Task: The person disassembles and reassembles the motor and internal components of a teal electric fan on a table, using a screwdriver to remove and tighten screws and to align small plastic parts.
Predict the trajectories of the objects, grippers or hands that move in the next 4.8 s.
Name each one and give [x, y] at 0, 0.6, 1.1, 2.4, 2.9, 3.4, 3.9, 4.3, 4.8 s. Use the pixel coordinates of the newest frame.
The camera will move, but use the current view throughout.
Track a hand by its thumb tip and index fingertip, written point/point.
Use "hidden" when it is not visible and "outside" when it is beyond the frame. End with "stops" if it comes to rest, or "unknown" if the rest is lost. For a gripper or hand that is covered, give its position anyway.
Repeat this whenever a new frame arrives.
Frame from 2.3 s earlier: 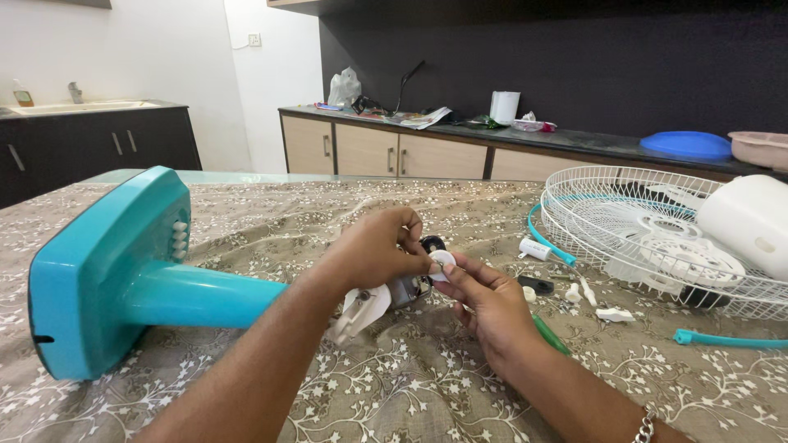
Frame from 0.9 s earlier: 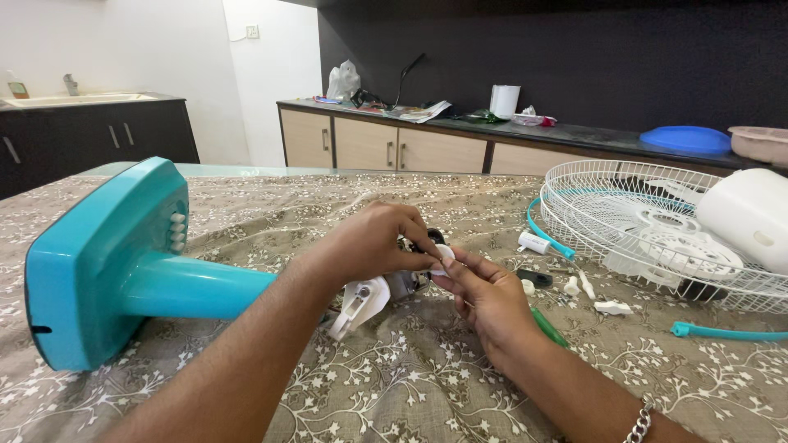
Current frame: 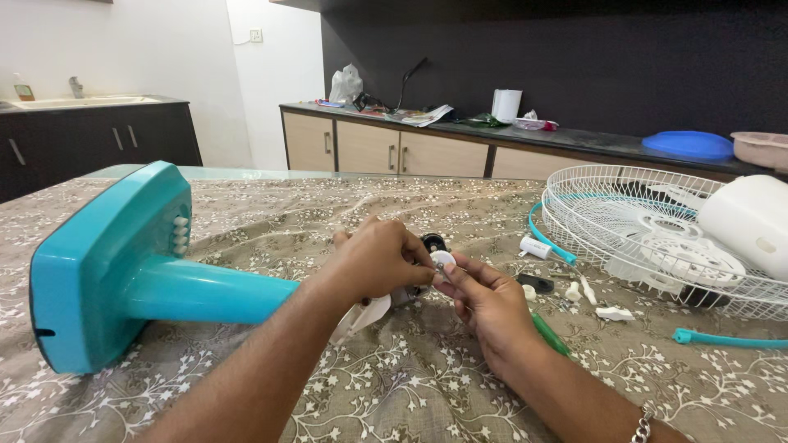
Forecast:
fan motor assembly with white gear and bracket: [399, 293] [400, 290] [401, 293] [405, 294] [423, 289] [423, 292] [422, 289] stops
left hand: [432, 285]/[426, 272] [429, 277]/[425, 264] [428, 284]/[426, 270] [436, 280]/[430, 264] [439, 268]/[436, 254] [441, 267]/[439, 246] [430, 268]/[431, 256] [427, 262]/[425, 248] [426, 261]/[425, 249]
right hand: [453, 269]/[449, 259] [452, 269]/[447, 261] [453, 271]/[448, 261] [457, 270]/[461, 263] [464, 265]/[465, 252] [460, 256]/[453, 257] [451, 335]/[451, 333] [472, 323]/[471, 319] [574, 293]/[580, 294]

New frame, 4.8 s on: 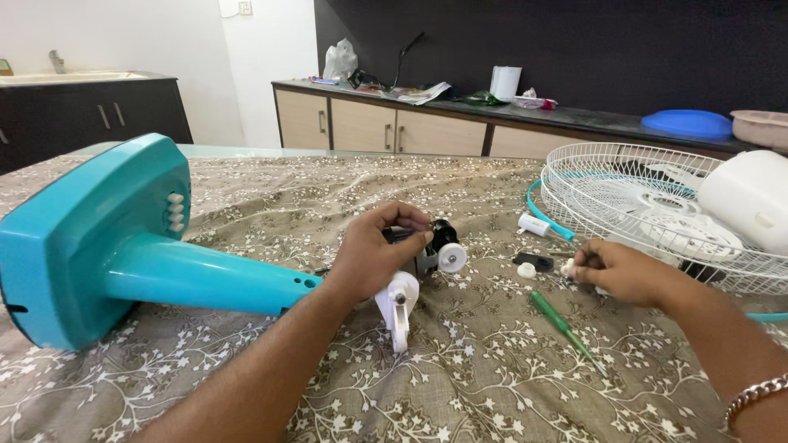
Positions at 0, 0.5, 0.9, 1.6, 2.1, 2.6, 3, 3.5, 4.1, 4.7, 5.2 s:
small metal screw: hidden hidden hidden hidden hidden hidden hidden hidden [490, 237] [437, 233] [438, 231]
flat white plastic link: [603, 290] [603, 290] [603, 290] hidden hidden [613, 277] [616, 279] [620, 282] [627, 286] stops
right hand: [572, 271]/[577, 272] [560, 275]/[571, 267] [576, 267]/[580, 267] [599, 285]/[599, 279] [597, 299]/[606, 295] [614, 295]/[615, 292] [608, 293]/[602, 286] [609, 294]/[613, 296] [493, 240]/[496, 244] [451, 240]/[441, 233] [442, 236]/[440, 241]

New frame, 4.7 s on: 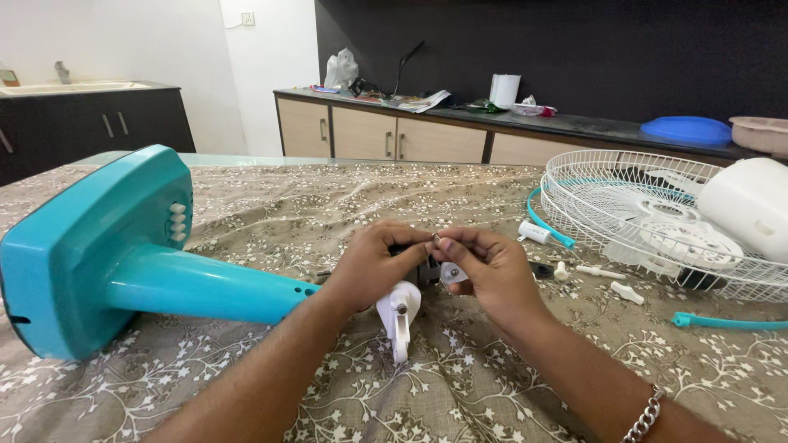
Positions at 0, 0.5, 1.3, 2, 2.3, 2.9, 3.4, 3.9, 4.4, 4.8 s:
fan motor assembly with white gear and bracket: [420, 273] [421, 271] [422, 272] [420, 272] [420, 273] [402, 279] stops
small metal screw: [436, 239] [437, 237] [437, 236] [440, 235] [446, 237] [442, 250] [440, 252] stops
left hand: [426, 249]/[430, 237] [432, 251]/[437, 234] [430, 254]/[432, 243] [431, 248]/[440, 232] [438, 247]/[441, 239] [436, 254]/[437, 241] [431, 255]/[432, 244] [429, 262]/[421, 231] [426, 257]/[410, 226] [429, 259]/[425, 236]
right hand: [450, 245]/[440, 239] [441, 242]/[439, 246] [445, 239]/[435, 242] [454, 236]/[459, 239] [477, 251]/[475, 236] [452, 257]/[451, 253] [452, 253]/[447, 250] [450, 255]/[445, 262] stops

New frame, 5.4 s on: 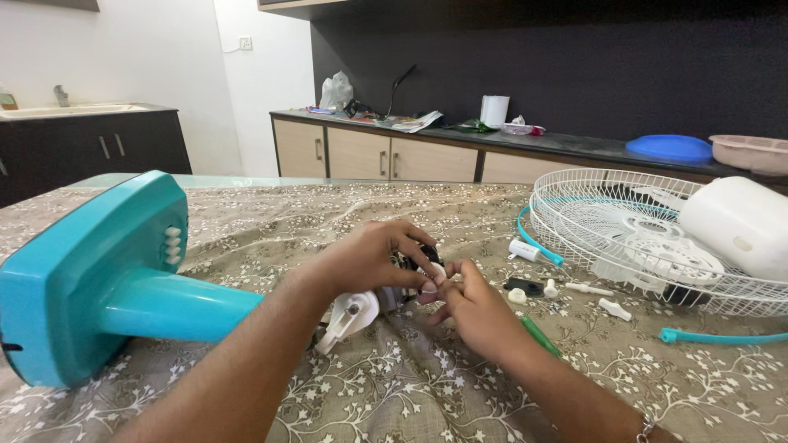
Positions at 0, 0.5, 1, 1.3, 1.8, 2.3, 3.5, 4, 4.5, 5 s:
fan motor assembly with white gear and bracket: [388, 298] [389, 292] [391, 286] stops
green screwdriver: [543, 338] [552, 354] [479, 231] [462, 251] [456, 271] stops
small metal screw: [430, 277] [432, 278] [427, 260] stops
left hand: [424, 289]/[436, 271] [425, 290]/[430, 267] [417, 268]/[421, 254] [421, 271]/[416, 257] [417, 267]/[424, 245] stops
right hand: [439, 279]/[436, 272] [512, 340]/[533, 326] [490, 226]/[483, 223] [450, 258]/[468, 240] [442, 280]/[459, 262] [444, 282]/[456, 263] stops

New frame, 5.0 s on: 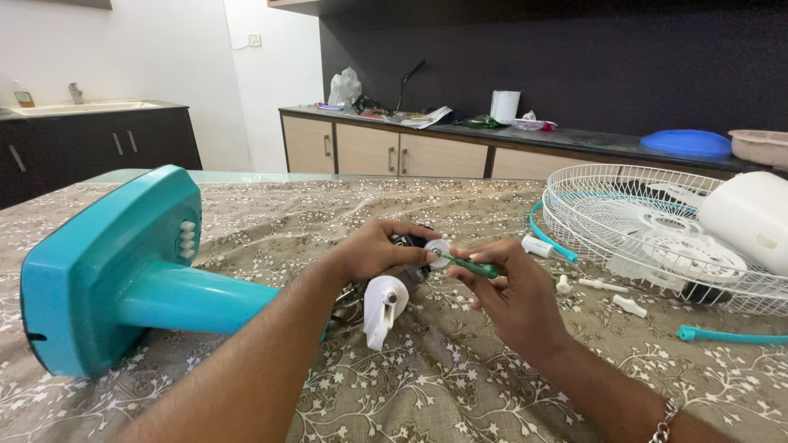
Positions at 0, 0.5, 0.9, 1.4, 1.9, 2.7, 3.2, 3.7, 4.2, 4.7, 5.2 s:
green screwdriver: [472, 266] [461, 261] [449, 253] [464, 251] [454, 252] [447, 251] [453, 253] [458, 254] [468, 259] stops
right hand: [461, 276]/[473, 256] [454, 276]/[453, 245] [451, 272]/[450, 239] [462, 270]/[466, 223] [453, 270]/[447, 232] [453, 271]/[440, 239] [455, 268]/[446, 233] [458, 268]/[451, 237] [460, 275]/[461, 241] [453, 266]/[473, 253] [472, 276]/[482, 269]

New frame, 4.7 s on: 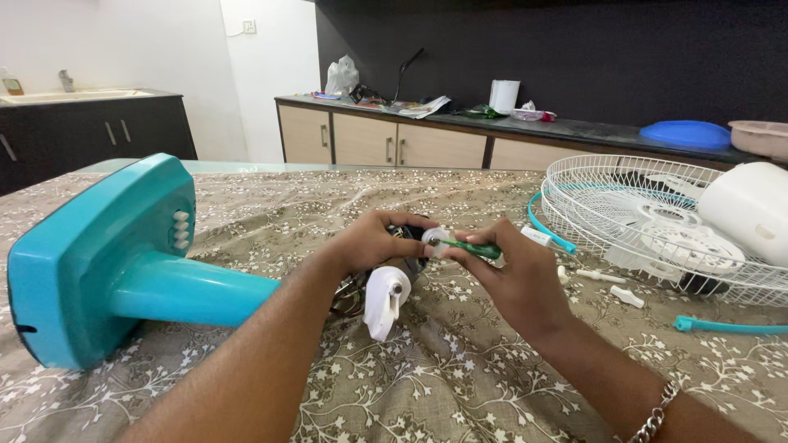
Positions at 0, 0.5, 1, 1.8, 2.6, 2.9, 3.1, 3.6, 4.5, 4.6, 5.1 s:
green screwdriver: [472, 247] [467, 252] [472, 258] [474, 266] [459, 260] [456, 262] [455, 263] [458, 264] [472, 279] [479, 281] [506, 286]
small metal screw: [435, 241] [434, 239] [439, 242] [441, 253] hidden hidden hidden hidden hidden hidden [443, 258]
left hand: [428, 254]/[434, 228] [431, 254]/[434, 230] [434, 258]/[437, 231] [438, 268]/[444, 240] [440, 267]/[446, 241] [440, 274]/[448, 246] [438, 272]/[447, 246] [440, 273]/[447, 245] [436, 275]/[447, 249] [439, 275]/[446, 247] [432, 276]/[447, 247]
right hand: [452, 257]/[471, 244] [470, 266]/[481, 260] [474, 252]/[451, 268] [470, 256]/[475, 265] [459, 265]/[465, 267] [458, 264]/[470, 264] [457, 263]/[470, 276] [456, 260]/[456, 281] [454, 265]/[445, 280] [459, 264]/[448, 278] [486, 266]/[479, 280]

